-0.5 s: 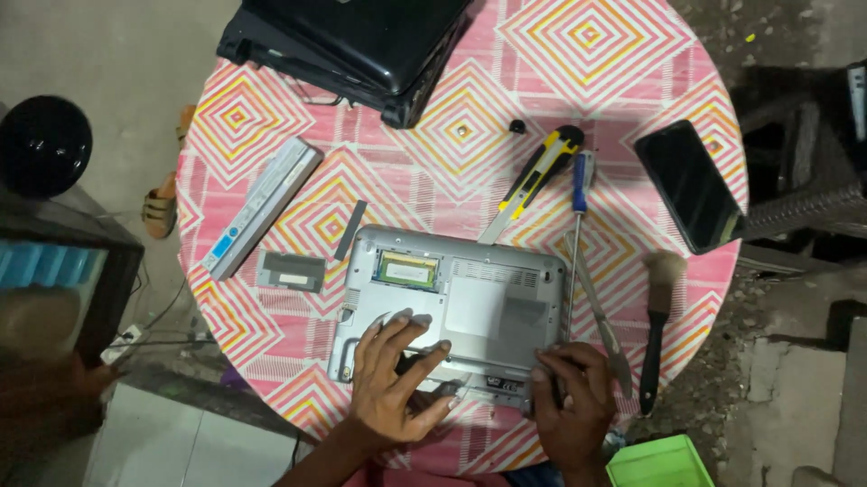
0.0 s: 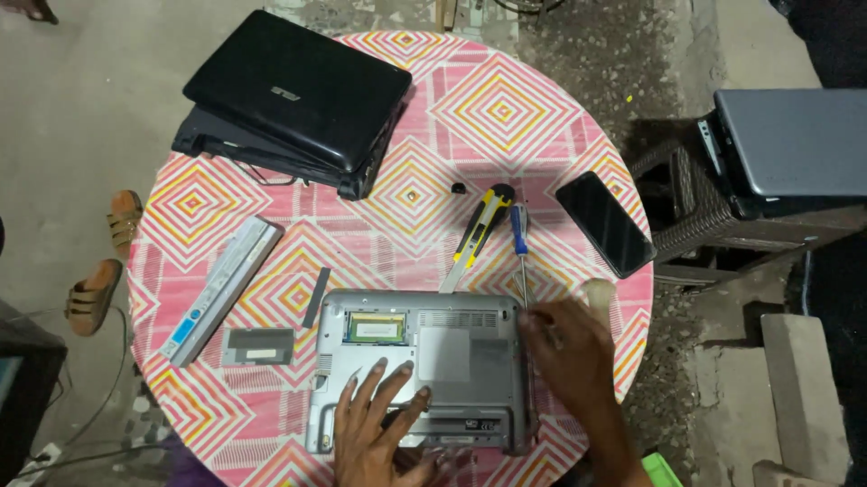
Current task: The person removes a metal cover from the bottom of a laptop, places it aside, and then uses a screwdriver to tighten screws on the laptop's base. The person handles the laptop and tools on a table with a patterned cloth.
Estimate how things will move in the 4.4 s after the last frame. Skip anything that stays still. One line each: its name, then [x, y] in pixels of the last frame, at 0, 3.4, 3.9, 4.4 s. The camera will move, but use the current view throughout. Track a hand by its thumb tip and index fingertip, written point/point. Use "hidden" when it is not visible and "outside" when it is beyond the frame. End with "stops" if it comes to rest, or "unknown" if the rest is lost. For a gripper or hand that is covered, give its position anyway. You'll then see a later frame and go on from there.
long screwdriver with blue and white handle: [522, 264] hidden hidden [495, 366]

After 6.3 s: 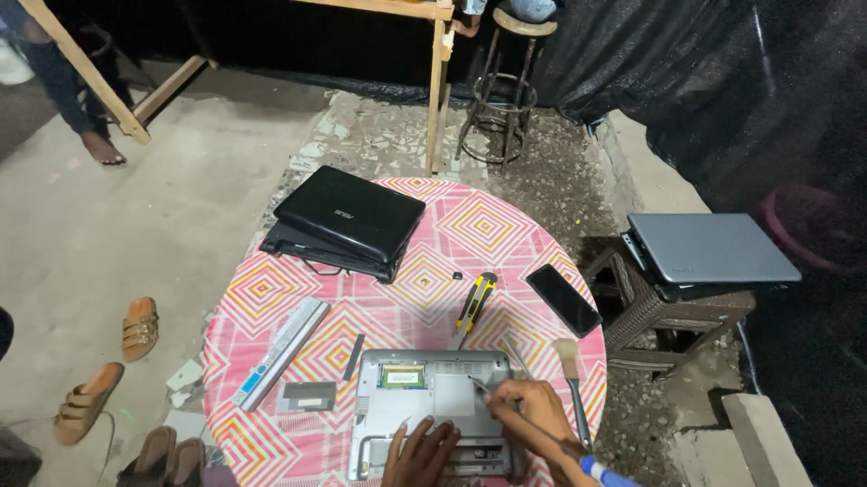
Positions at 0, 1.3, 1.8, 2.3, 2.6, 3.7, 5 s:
long screwdriver with blue and white handle: [562, 446] [622, 482] [589, 408] [601, 418] [599, 419] [608, 424] [637, 449]
left hand: [469, 474]/[457, 431] [470, 452]/[462, 461] [479, 458]/[476, 465] [470, 453]/[468, 452] stops
right hand: [488, 398]/[498, 413] [515, 453]/[509, 468] [511, 443]/[508, 440] [516, 442]/[510, 442] [517, 443]/[512, 443] [510, 454]/[503, 453] [521, 460]/[516, 460]

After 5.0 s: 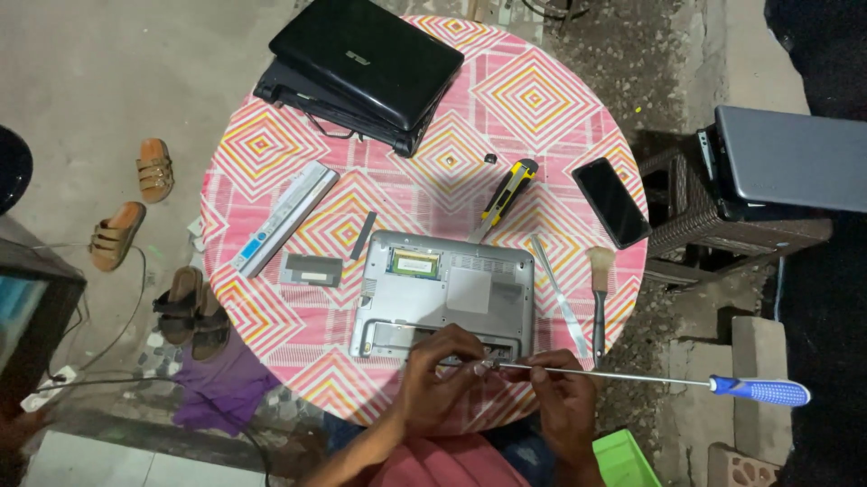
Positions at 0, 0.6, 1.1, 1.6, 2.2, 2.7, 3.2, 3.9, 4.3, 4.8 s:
long screwdriver with blue and white handle: [671, 380] [643, 348] [637, 328] [655, 347] [648, 349] [724, 384] [713, 388] [713, 376] [714, 377] [694, 359]
left hand: [485, 361]/[484, 360] [485, 372]/[472, 382] [484, 345]/[474, 362] [492, 336]/[490, 347] [495, 345]/[483, 347] [489, 330]/[491, 314] [473, 342]/[480, 320] [483, 334]/[486, 313] [492, 336]/[494, 321] [502, 345]/[506, 332]
right hand: [534, 367]/[527, 364] [523, 380]/[519, 381] [519, 363]/[514, 360] [542, 377]/[533, 377] [537, 374]/[533, 370] [585, 358]/[576, 351] [565, 362]/[558, 358] stops

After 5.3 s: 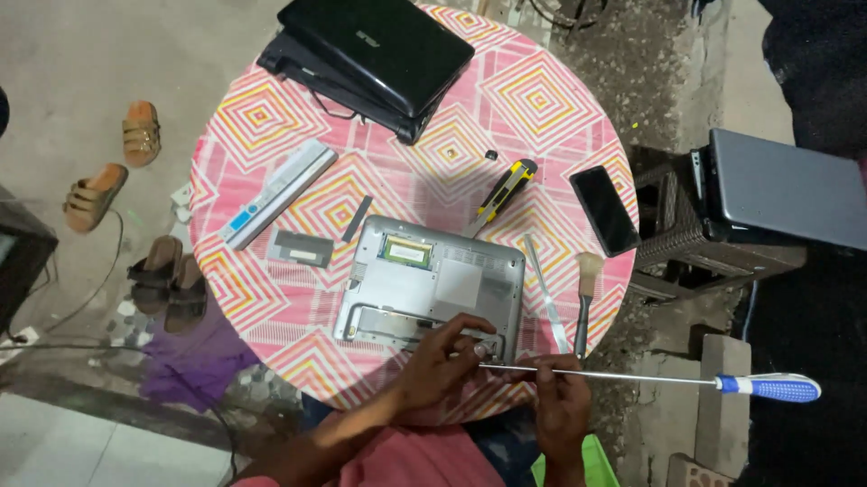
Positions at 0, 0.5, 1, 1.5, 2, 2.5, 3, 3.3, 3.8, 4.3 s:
long screwdriver with blue and white handle: [671, 380] [679, 392] [657, 367] [664, 350] [705, 411] [674, 394] [662, 385] [659, 382] [653, 372] [623, 335]
left hand: [487, 348]/[493, 335] [440, 367]/[436, 342] [443, 361]/[437, 311] [443, 356]/[434, 309] [473, 394]/[478, 343] [473, 383]/[481, 343] [471, 379]/[479, 342] [471, 379]/[478, 340] [473, 381]/[477, 343] [566, 354]/[553, 326]
right hand: [545, 367]/[537, 367] [563, 372]/[552, 374] [549, 358]/[544, 361] [553, 343]/[550, 345] [571, 367]/[568, 364] [544, 350]/[547, 348] [536, 347]/[538, 347] [532, 345]/[535, 345] [522, 339]/[531, 345] [537, 332]/[546, 346]

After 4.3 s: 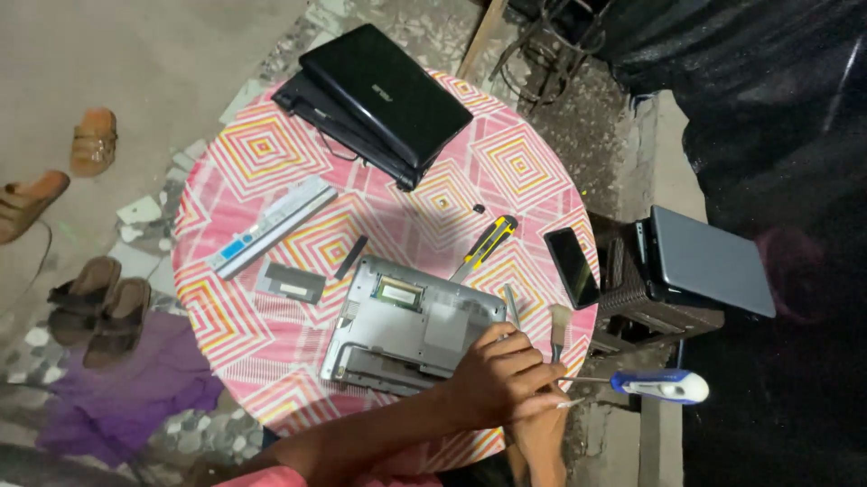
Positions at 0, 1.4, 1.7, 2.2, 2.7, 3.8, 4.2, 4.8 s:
long screwdriver with blue and white handle: [610, 383] [596, 361] [595, 368] [594, 374] [612, 400] [626, 395] [628, 391] [613, 386]
left hand: [571, 399]/[559, 372] [558, 362]/[552, 370] [564, 367]/[544, 379] [563, 374]/[542, 378] [564, 388]/[540, 390] [489, 415]/[500, 354] [494, 412]/[499, 353] [498, 410]/[498, 335]
right hand: [522, 378]/[530, 393] [530, 379]/[537, 401] [526, 381]/[532, 398] [542, 385]/[535, 387] [698, 438]/[700, 414] [697, 417]/[727, 425] [691, 409]/[733, 421] [704, 416]/[709, 403]

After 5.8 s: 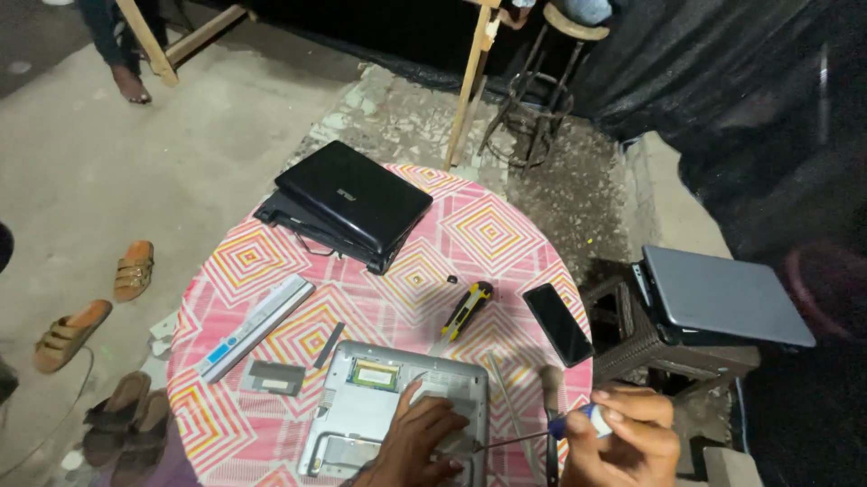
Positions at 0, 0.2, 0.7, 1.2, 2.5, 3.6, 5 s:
long screwdriver with blue and white handle: [547, 432] [538, 433] [542, 427] [544, 440] [566, 457] outside hidden
upside-down silver laptop: [400, 417] [400, 417] [400, 417] [400, 417] [400, 417] [402, 415] [418, 410]
left hand: [465, 463]/[465, 421] [497, 467]/[501, 423] [520, 418]/[557, 404] [535, 392]/[564, 441] [566, 464]/[588, 468] [388, 416]/[368, 361] [337, 453]/[320, 401]
right hand: [577, 414]/[610, 421] [587, 436]/[588, 419] [556, 409]/[579, 422] [581, 445]/[587, 439] [569, 457]/[599, 468] outside [478, 485]/[498, 469]

